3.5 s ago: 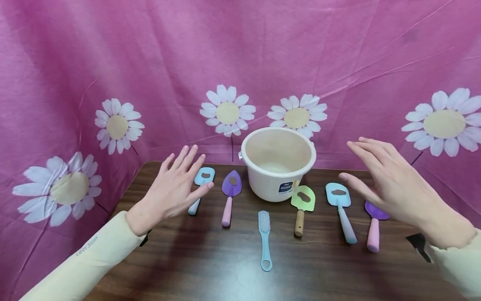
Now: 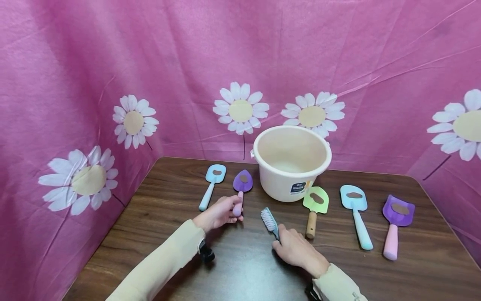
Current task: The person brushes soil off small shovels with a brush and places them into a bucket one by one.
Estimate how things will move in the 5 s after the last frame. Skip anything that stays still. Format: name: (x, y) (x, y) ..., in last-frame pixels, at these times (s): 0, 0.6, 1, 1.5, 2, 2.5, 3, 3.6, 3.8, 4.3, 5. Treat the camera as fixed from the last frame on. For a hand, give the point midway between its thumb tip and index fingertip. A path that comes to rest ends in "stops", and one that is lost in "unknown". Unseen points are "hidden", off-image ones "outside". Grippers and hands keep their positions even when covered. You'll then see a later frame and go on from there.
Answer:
pointed purple trowel with pink handle: (241, 192) (240, 192) (238, 193) (241, 207) (246, 219) (252, 228) (255, 228) (255, 236) stops
light blue scrub brush: (276, 232) (277, 225) (280, 218) (287, 206) (285, 205) (273, 215) (272, 216) (272, 217) (272, 215) (271, 212) (271, 210)
left hand: (247, 204) (247, 198) (246, 203) (252, 220) (260, 235) (268, 243) (273, 247) (270, 258) (270, 260) (266, 255) (265, 256)
right hand: (283, 245) (285, 234) (289, 224) (292, 215) (293, 216) (287, 226) (285, 226) (284, 226) (286, 224) (284, 221) (284, 218)

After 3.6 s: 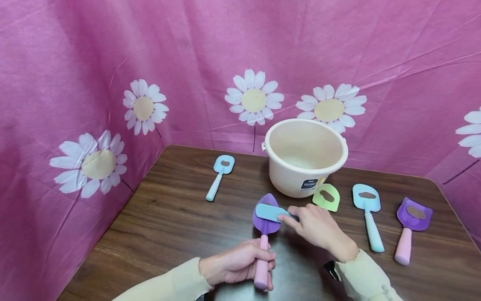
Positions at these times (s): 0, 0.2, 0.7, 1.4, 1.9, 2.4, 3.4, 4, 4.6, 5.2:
pointed purple trowel with pink handle: (265, 234) (264, 235) (262, 233) (261, 233) (263, 236) (261, 235) (263, 245) (259, 238) (262, 239) (264, 233)
light blue scrub brush: (283, 216) (284, 214) (283, 210) (283, 208) (288, 202) (286, 208) (290, 199) (277, 224) (286, 206) (278, 221)
left hand: (278, 256) (278, 257) (274, 252) (273, 253) (276, 260) (274, 256) (276, 268) (273, 259) (273, 264) (280, 253)
right hand: (294, 224) (295, 222) (294, 219) (294, 216) (298, 211) (300, 216) (301, 208) (288, 232) (297, 216) (292, 228)

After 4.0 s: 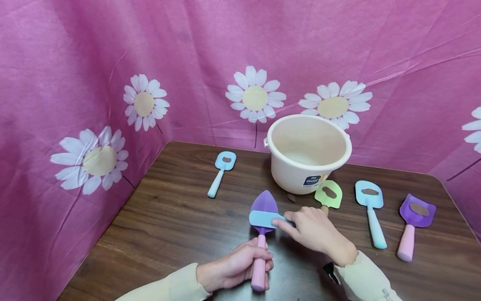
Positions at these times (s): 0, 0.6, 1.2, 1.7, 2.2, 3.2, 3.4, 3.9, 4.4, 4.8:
pointed purple trowel with pink handle: (262, 235) (264, 236) (267, 230) (271, 232) stops
light blue scrub brush: (279, 222) (288, 203) (280, 219) (288, 205) (291, 197) (294, 198) (298, 195) (281, 220) (294, 206) (290, 214)
left hand: (275, 256) (275, 261) (282, 250) (285, 257) (285, 257) (284, 259) (284, 259) (282, 253) (285, 260) (283, 259)
right hand: (291, 229) (300, 213) (294, 226) (299, 215) (302, 208) (307, 209) (308, 206) (293, 229) (305, 217) (301, 222)

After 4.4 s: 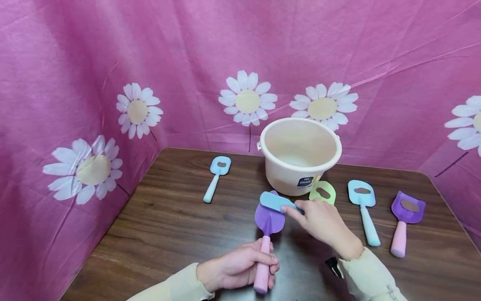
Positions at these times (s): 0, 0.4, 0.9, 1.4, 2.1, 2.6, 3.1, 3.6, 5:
pointed purple trowel with pink handle: (267, 235) (265, 234) (265, 232) (268, 236) (267, 232) (270, 237) (266, 234) (269, 238) (257, 225)
light blue scrub brush: (288, 207) (284, 215) (281, 222) (292, 205) (283, 220) (289, 201) (286, 213) (293, 206) (300, 197)
left hand: (280, 261) (279, 259) (279, 257) (281, 262) (281, 255) (282, 263) (281, 258) (282, 264) (269, 242)
right hand: (299, 217) (296, 222) (293, 231) (303, 215) (295, 231) (299, 213) (297, 221) (305, 216) (313, 209)

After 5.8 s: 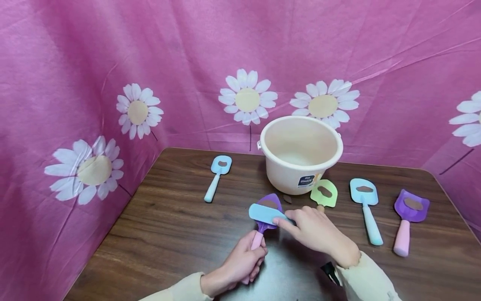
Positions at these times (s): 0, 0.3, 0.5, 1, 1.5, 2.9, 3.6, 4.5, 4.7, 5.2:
light blue scrub brush: (279, 217) (283, 208) (282, 206) (285, 200) (281, 211) (281, 211) (282, 202) (289, 201) (293, 198) (286, 214)
left hand: (272, 253) (273, 257) (273, 256) (272, 258) (268, 254) (268, 256) (268, 249) (276, 256) (277, 252) (282, 246)
right hand: (290, 228) (294, 219) (294, 215) (295, 209) (294, 220) (294, 220) (296, 210) (301, 211) (306, 207) (300, 223)

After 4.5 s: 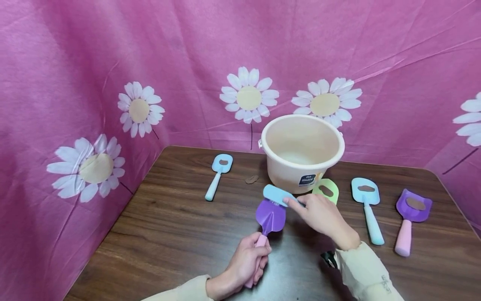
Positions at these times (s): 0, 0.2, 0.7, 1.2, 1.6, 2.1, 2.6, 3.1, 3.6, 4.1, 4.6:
pointed purple trowel with pink handle: (265, 233) (266, 231) (267, 230) (271, 239) (272, 236) (272, 240) (269, 233) (266, 232) (270, 234) (270, 233) (272, 240)
light blue scrub brush: (289, 200) (294, 197) (287, 213) (297, 200) (284, 219) (292, 204) (292, 208) (296, 207) (298, 194) (282, 211) (301, 194)
left hand: (277, 255) (278, 251) (282, 245) (286, 259) (286, 255) (286, 259) (283, 251) (281, 252) (284, 255) (285, 256) (285, 264)
right hand: (301, 210) (306, 207) (300, 222) (302, 209) (292, 225) (302, 212) (306, 216) (307, 216) (309, 204) (293, 220) (313, 203)

